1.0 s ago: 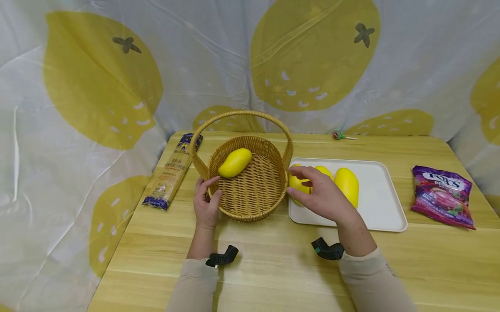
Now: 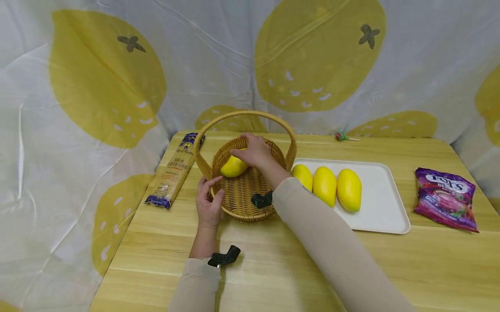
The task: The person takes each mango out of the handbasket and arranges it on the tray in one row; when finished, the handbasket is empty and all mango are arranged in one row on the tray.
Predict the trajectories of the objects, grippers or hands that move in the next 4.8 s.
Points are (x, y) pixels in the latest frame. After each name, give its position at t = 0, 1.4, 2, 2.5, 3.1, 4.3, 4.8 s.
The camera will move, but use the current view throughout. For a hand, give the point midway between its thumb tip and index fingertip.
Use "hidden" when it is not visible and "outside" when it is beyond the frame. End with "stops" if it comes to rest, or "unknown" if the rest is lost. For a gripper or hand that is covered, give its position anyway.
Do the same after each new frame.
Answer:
yellow mango: (236, 163) (236, 163) (236, 163) (235, 160) (238, 156) (282, 200) (320, 188)
right hand: (230, 143) (228, 150) (230, 154) (229, 151) (229, 147) (268, 190) (309, 175)

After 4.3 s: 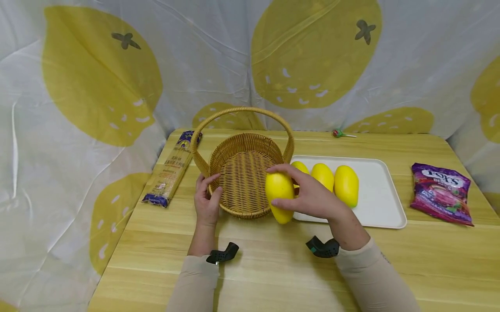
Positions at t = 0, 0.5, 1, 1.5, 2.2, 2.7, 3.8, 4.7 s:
yellow mango: (280, 197) (318, 184) (345, 168) (360, 168) (376, 173) (375, 180) (372, 187) (374, 188)
right hand: (265, 187) (307, 171) (342, 150) (357, 151) (372, 159) (376, 166) (380, 177) (380, 176)

